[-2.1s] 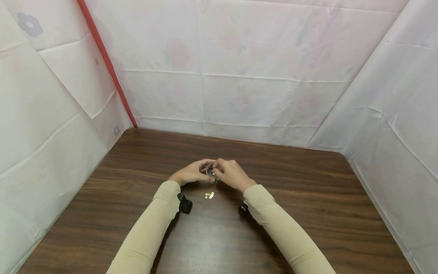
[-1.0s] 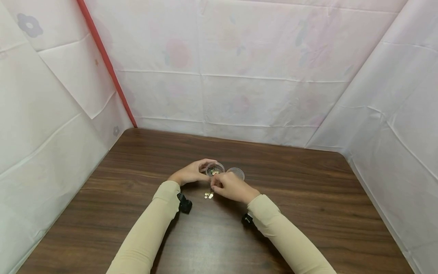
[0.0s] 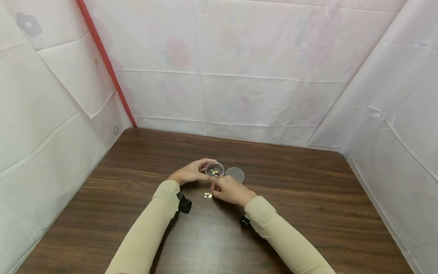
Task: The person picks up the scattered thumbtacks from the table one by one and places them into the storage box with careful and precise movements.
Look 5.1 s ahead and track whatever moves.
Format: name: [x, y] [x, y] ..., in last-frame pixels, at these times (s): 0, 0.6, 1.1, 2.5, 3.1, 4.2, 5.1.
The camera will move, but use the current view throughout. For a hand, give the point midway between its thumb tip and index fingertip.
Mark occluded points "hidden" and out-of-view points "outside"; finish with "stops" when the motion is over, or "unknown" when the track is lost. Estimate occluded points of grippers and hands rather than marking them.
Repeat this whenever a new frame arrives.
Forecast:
gold thumbtack: [212, 193] [213, 192] [214, 191] [216, 169] hidden hidden hidden
right hand: [206, 193] [209, 191] [208, 191] [211, 171] [209, 171] [206, 186] unknown

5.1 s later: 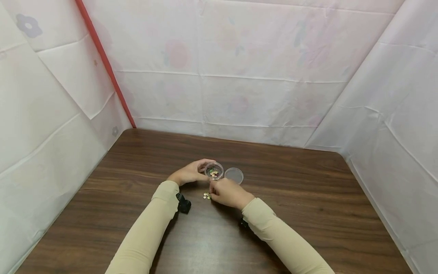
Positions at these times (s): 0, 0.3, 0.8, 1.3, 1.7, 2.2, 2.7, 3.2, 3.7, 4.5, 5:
gold thumbtack: [211, 195] [211, 195] [211, 195] [212, 195] [212, 193] [215, 178] [216, 172] [216, 170] hidden hidden hidden

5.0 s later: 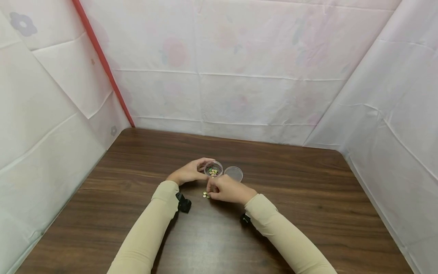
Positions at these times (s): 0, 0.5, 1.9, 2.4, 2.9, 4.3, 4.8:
gold thumbtack: [208, 196] hidden [208, 196] [209, 195] [212, 181] hidden hidden

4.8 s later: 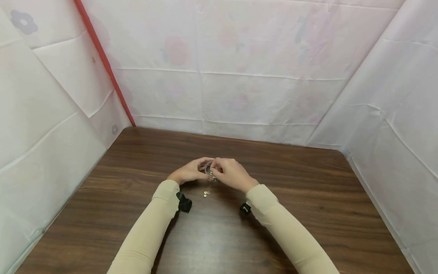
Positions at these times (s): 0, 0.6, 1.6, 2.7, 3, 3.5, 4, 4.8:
gold thumbtack: [208, 192] [208, 192] [208, 193] [211, 190] [211, 188] [214, 171] [212, 168] hidden
right hand: [206, 171] [203, 188] [203, 192] [205, 190] [205, 187] [208, 172] [206, 169] [206, 166]

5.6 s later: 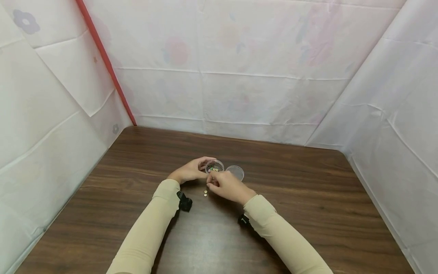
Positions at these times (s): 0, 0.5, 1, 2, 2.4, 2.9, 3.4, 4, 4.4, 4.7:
gold thumbtack: [205, 195] [205, 195] [205, 196] [206, 195] [209, 185] [216, 169] [213, 167] hidden hidden hidden
right hand: [202, 185] [197, 197] [200, 198] [200, 196] [203, 186] [210, 171] [207, 168] [207, 169] [204, 178] [201, 186]

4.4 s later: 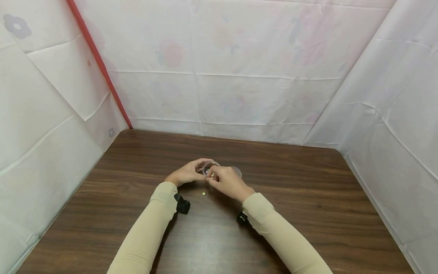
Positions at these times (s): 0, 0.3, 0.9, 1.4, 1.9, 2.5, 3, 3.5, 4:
gold thumbtack: [203, 193] [203, 193] [203, 194] [204, 194] [205, 195] [209, 186] [213, 172] [211, 170] hidden
right hand: [201, 179] [199, 187] [197, 194] [198, 195] [199, 196] [203, 187] [207, 173] stops

